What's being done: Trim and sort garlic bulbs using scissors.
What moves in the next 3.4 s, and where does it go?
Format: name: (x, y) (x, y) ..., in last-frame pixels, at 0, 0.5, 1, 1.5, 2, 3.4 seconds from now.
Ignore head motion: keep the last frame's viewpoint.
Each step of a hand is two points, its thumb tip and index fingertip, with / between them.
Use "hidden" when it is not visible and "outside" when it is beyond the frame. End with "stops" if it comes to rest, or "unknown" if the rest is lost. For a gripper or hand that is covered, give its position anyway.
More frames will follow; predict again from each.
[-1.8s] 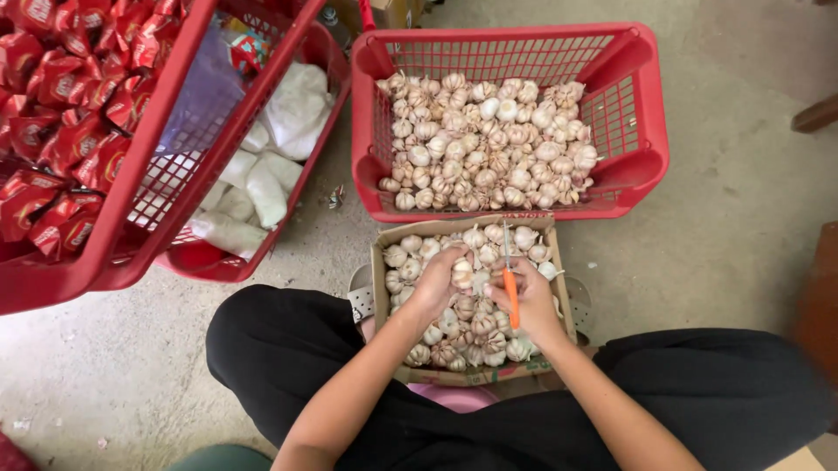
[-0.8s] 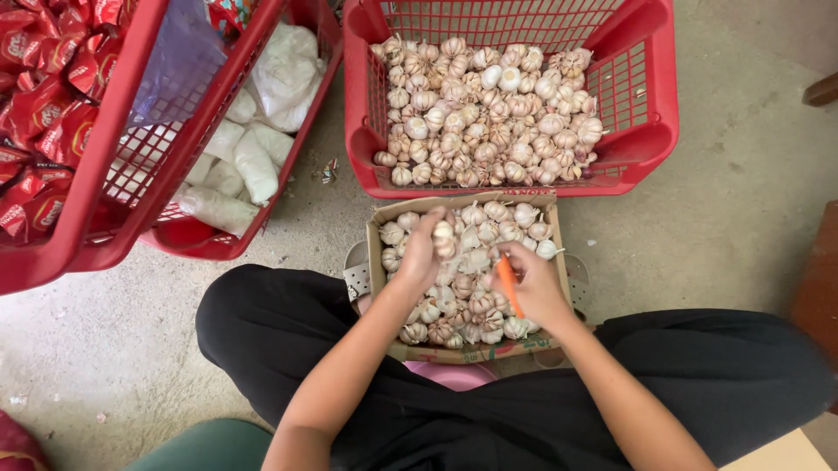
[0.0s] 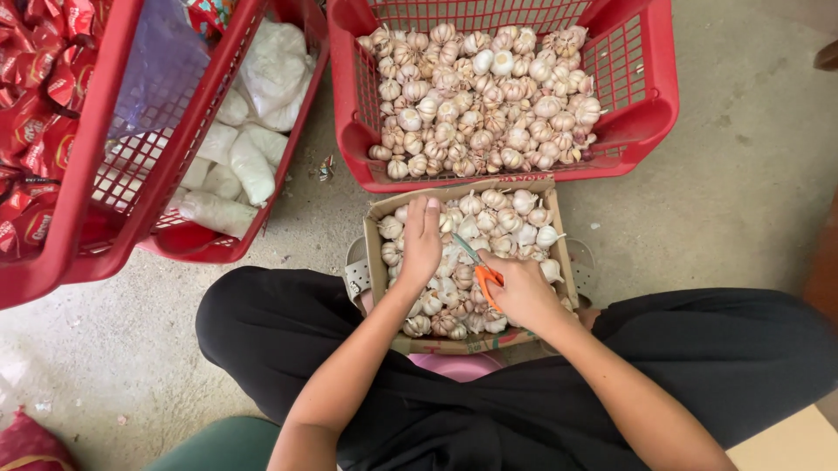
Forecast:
left hand: (432, 203)/(439, 212) (421, 198)/(436, 212) (419, 195)/(439, 209) (418, 195)/(437, 208) (418, 191)/(437, 206) (423, 190)/(447, 202)
right hand: (486, 279)/(478, 249) (484, 278)/(479, 248) (488, 278)/(479, 249) (484, 275)/(477, 249) (485, 275)/(480, 244) (494, 273)/(489, 233)

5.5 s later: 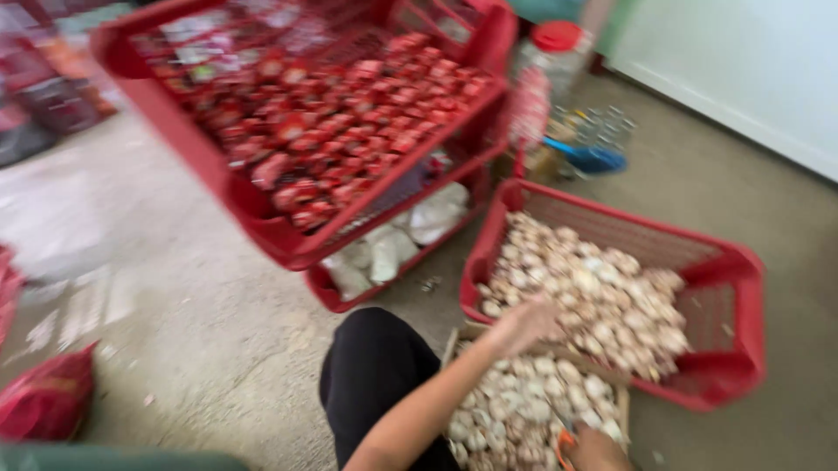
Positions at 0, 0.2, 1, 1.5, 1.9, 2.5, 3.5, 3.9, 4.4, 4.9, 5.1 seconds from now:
orange-handled scissors: hidden (573, 438) (552, 458) (595, 418) (605, 387) (578, 398) (556, 399) (537, 416) (550, 402) (550, 395) (552, 395)
garlic bulb: hidden hidden hidden hidden (564, 394) (546, 351) (524, 374) (505, 392) (517, 369) (530, 356) (529, 356)
left hand: (535, 301)/(550, 297) (517, 333)/(523, 323) (516, 405)/(530, 385) (531, 424)/(542, 416) (558, 418)/(571, 390) (536, 369)/(564, 334) (527, 337)/(536, 368) (514, 353)/(514, 386) (515, 337)/(525, 364) (524, 334)/(543, 343) (527, 342)/(545, 342)

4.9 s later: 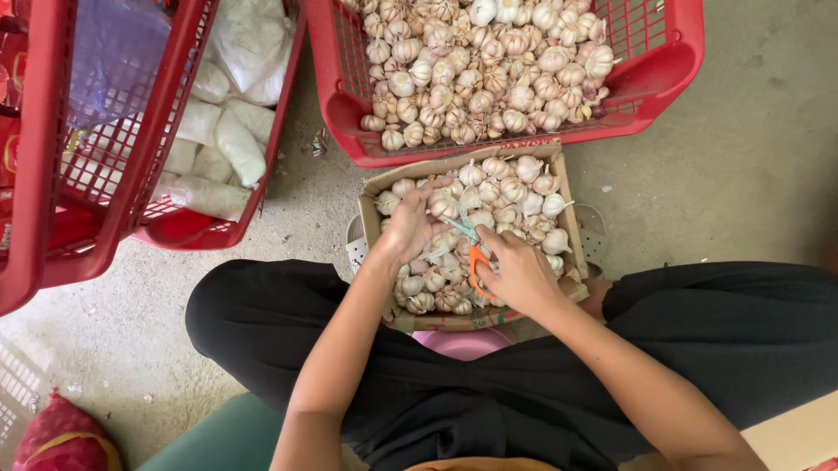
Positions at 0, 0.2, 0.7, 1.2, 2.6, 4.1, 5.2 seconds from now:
orange-handled scissors: (475, 247) (477, 247) (482, 248) (484, 242) (478, 245) (495, 228) (478, 239)
garlic bulb: (443, 207) (442, 210) (443, 211) (439, 195) (448, 209) (439, 190) (450, 202)
left hand: (427, 186)/(453, 182) (432, 197)/(455, 180) (442, 214)/(453, 190) (422, 177)/(448, 176) (426, 179)/(460, 189) (433, 175)/(441, 171) (435, 183)/(452, 176)
right hand: (481, 267)/(481, 227) (482, 262)/(477, 228) (473, 257)/(468, 254) (484, 260)/(489, 227) (486, 259)/(478, 230) (494, 245)/(499, 217) (485, 254)/(481, 224)

